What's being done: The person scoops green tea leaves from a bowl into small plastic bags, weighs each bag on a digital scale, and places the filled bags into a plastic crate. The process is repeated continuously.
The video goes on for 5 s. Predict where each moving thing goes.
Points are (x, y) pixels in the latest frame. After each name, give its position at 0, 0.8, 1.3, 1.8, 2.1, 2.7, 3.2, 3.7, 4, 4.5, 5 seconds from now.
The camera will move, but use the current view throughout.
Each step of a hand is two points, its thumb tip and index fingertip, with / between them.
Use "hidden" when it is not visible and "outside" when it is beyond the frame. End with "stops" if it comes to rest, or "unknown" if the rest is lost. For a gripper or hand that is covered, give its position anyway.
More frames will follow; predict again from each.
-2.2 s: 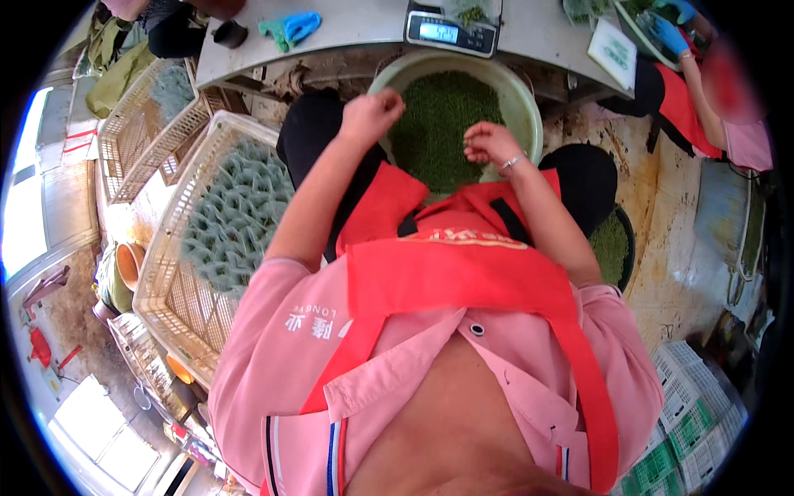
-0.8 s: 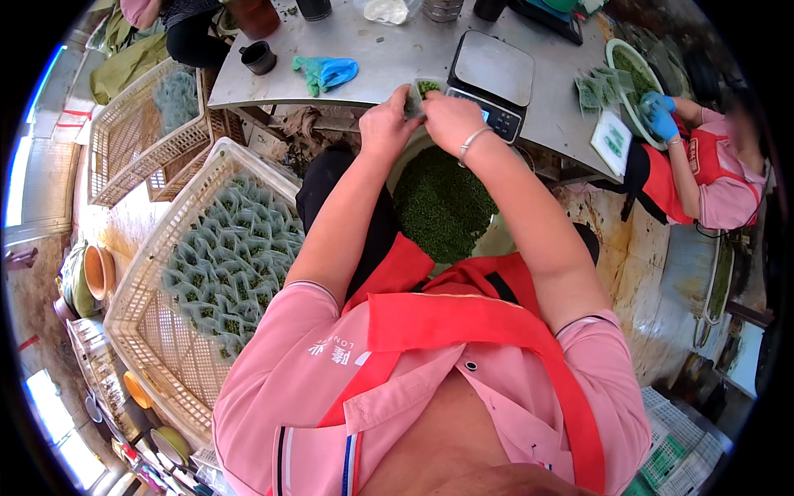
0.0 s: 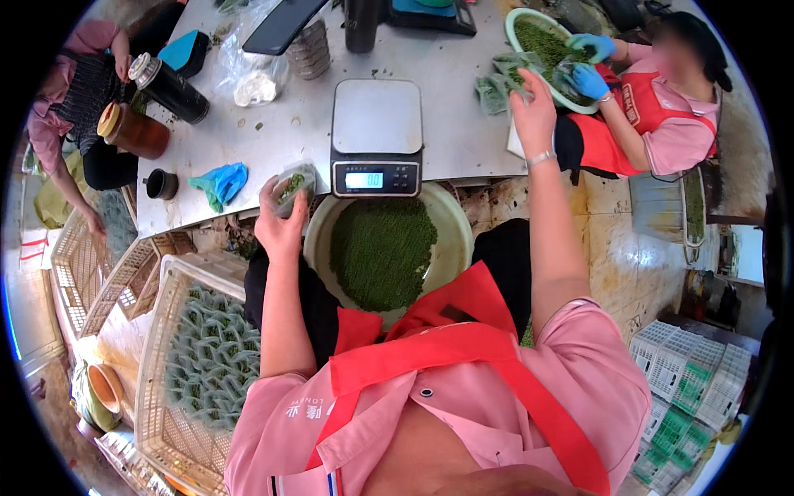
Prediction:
small plastic bag of tea leaves: (293, 188) (175, 387) (166, 410) hidden hidden hidden hidden hidden hidden hidden hidden
small plastic bag of tea leaves: (515, 74) (363, 145) stops
left hand: (302, 194)/(275, 178) (170, 393)/(166, 376) (158, 413)/(164, 407) (150, 384)/(138, 392) (212, 311)/(192, 301) (329, 259)/(325, 248) (351, 260)/(345, 244) (363, 262)/(358, 252) (364, 266)/(359, 246) (358, 265)/(351, 260) (363, 269)/(356, 263)
right hand: (507, 93)/(507, 74) (406, 166)/(399, 152) (392, 255)/(388, 250) (384, 295)/(391, 282) (383, 278)/(381, 275) (392, 259)/(396, 247) (384, 241)/(388, 239) (386, 250)/(384, 239) (384, 260)/(381, 251) (401, 246)/(401, 240) (373, 175)/(370, 142)

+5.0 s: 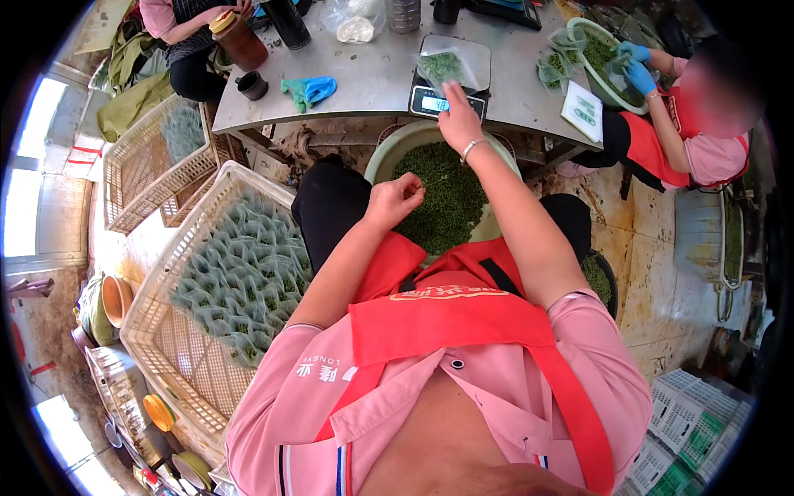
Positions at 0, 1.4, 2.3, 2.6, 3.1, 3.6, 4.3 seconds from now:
left hand: (421, 191)/(415, 186) (426, 185)/(424, 185) (426, 190)/(426, 184) (429, 191)/(428, 185) (421, 182)/(422, 176) (430, 191)/(429, 185) (383, 120)/(379, 116)
right hand: (446, 108)/(448, 84) (474, 103)/(465, 103) (463, 93)/(473, 82) (469, 79)/(487, 64) (450, 126)/(453, 124) (439, 184)/(441, 183) (451, 100)/(450, 90)

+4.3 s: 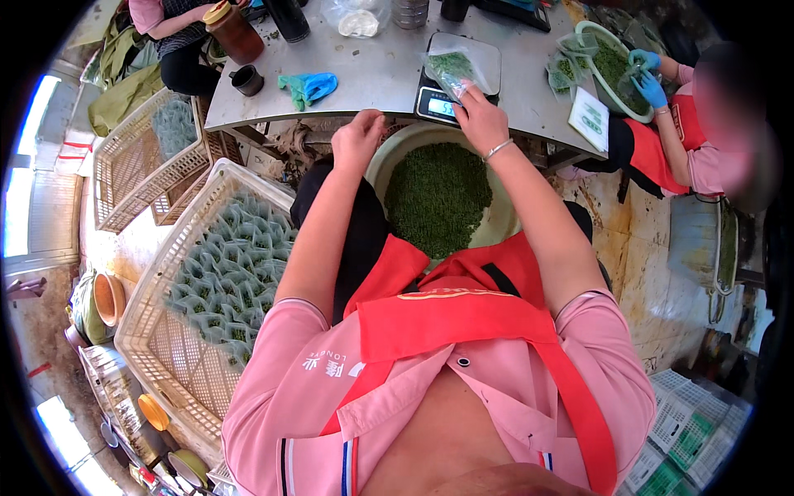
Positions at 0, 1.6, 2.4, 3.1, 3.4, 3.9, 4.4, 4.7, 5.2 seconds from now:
small plastic bag of tea leaves: (450, 69) (380, 115) (176, 299) hidden hidden hidden hidden hidden hidden
left hand: (387, 121)/(382, 118) (369, 114)/(368, 106) (179, 305)/(178, 313) (290, 190)/(275, 171) (376, 165)/(372, 145) (384, 165)/(383, 152) stops
right hand: (458, 104)/(457, 92) (531, 63)/(522, 59) (445, 208)/(446, 203) (440, 223)/(440, 221) (485, 116)/(483, 109) (446, 245)/(454, 238) (465, 202)/(463, 198) (492, 104)/(488, 98) (472, 126)/(478, 118)

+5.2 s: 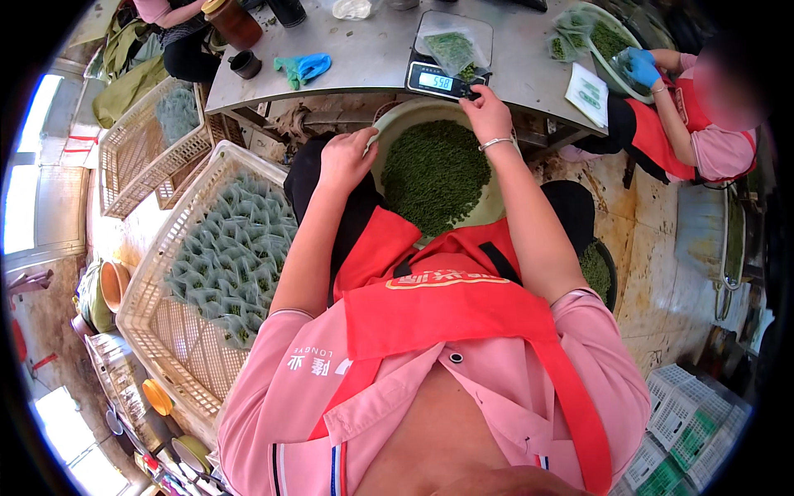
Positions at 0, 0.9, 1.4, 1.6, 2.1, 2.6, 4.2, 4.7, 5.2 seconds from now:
small plastic bag of tea leaves: (453, 52) (453, 52) (453, 52) (453, 52) (453, 52) (453, 52) (371, 80) (371, 82) (158, 251)
small plastic bag of tea leaves: hidden hidden hidden hidden hidden hidden hidden (554, 36) (446, 46)
left hand: (377, 142)/(375, 131) (377, 142)/(377, 131) (379, 141)/(379, 130) (377, 143)/(377, 132) (379, 143)/(377, 132) (380, 142)/(379, 132) (378, 95)/(358, 82) (381, 89)/(360, 85) (168, 243)/(164, 242)
right hand: (465, 100)/(472, 93) (462, 71)/(462, 84) (467, 86)/(467, 97) (463, 70)/(462, 81) (467, 101)/(460, 98) (461, 115)/(464, 117) (463, 56)/(451, 48) (557, 38)/(561, 32) (491, 94)/(486, 78)

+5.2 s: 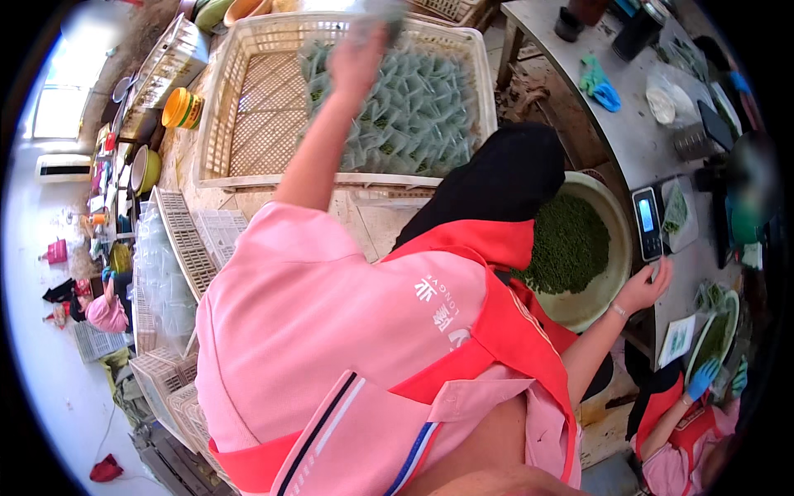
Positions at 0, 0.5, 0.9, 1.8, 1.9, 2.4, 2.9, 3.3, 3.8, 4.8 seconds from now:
small plastic bag of tea leaves: (382, 22) (310, 68) hidden hidden hidden hidden hidden hidden hidden hidden
left hand: (381, 29)/(371, 24) (318, 83)/(303, 86) (435, 77)/(431, 58) (582, 191)/(587, 187) (585, 194)/(591, 190) (582, 195)/(584, 191) (581, 193)/(584, 190) (581, 193)/(584, 191) (582, 195)/(585, 191) (613, 172)/(615, 164)
right hand: (654, 265)/(664, 256) (529, 266)/(536, 267) (526, 255)/(529, 255) (580, 236)/(576, 233) (535, 248)/(533, 246) (530, 264)/(530, 261) (631, 237)/(630, 233) (503, 262)/(503, 260) (610, 251)/(612, 249) (661, 222)/(663, 217)

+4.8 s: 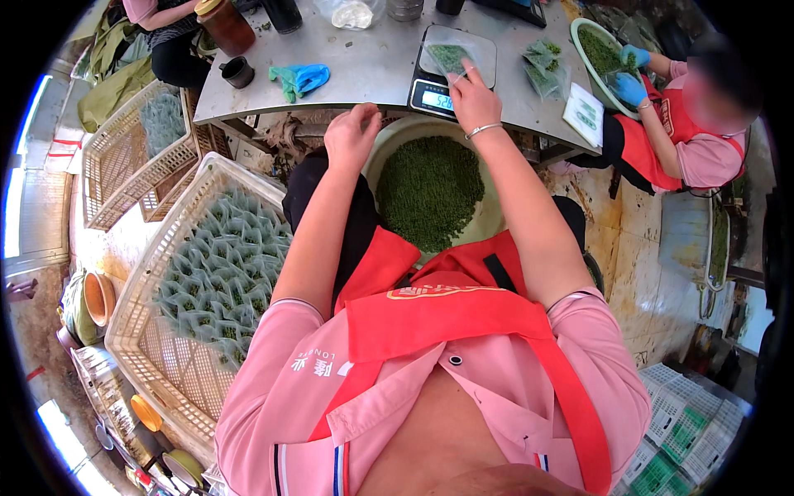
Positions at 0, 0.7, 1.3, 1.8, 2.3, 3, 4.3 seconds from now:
small plastic bag of tea leaves: (448, 60) (391, 103) (370, 103) (308, 130) (173, 362) hidden hidden
small plastic bag of tea leaves: hidden hidden (543, 56) (451, 61) (458, 64) stops
left hand: (378, 116)/(372, 109) (381, 119)/(370, 92) (390, 108)/(350, 91) (295, 132)/(290, 126) (170, 358)/(173, 364) (252, 252)/(238, 235) (384, 174)/(384, 170)
right hand: (453, 85)/(451, 79) (391, 128)/(383, 120) (556, 43)/(554, 39) (466, 93)/(462, 78) (414, 218)/(409, 211) (418, 231)/(417, 228) (410, 242)/(413, 240)

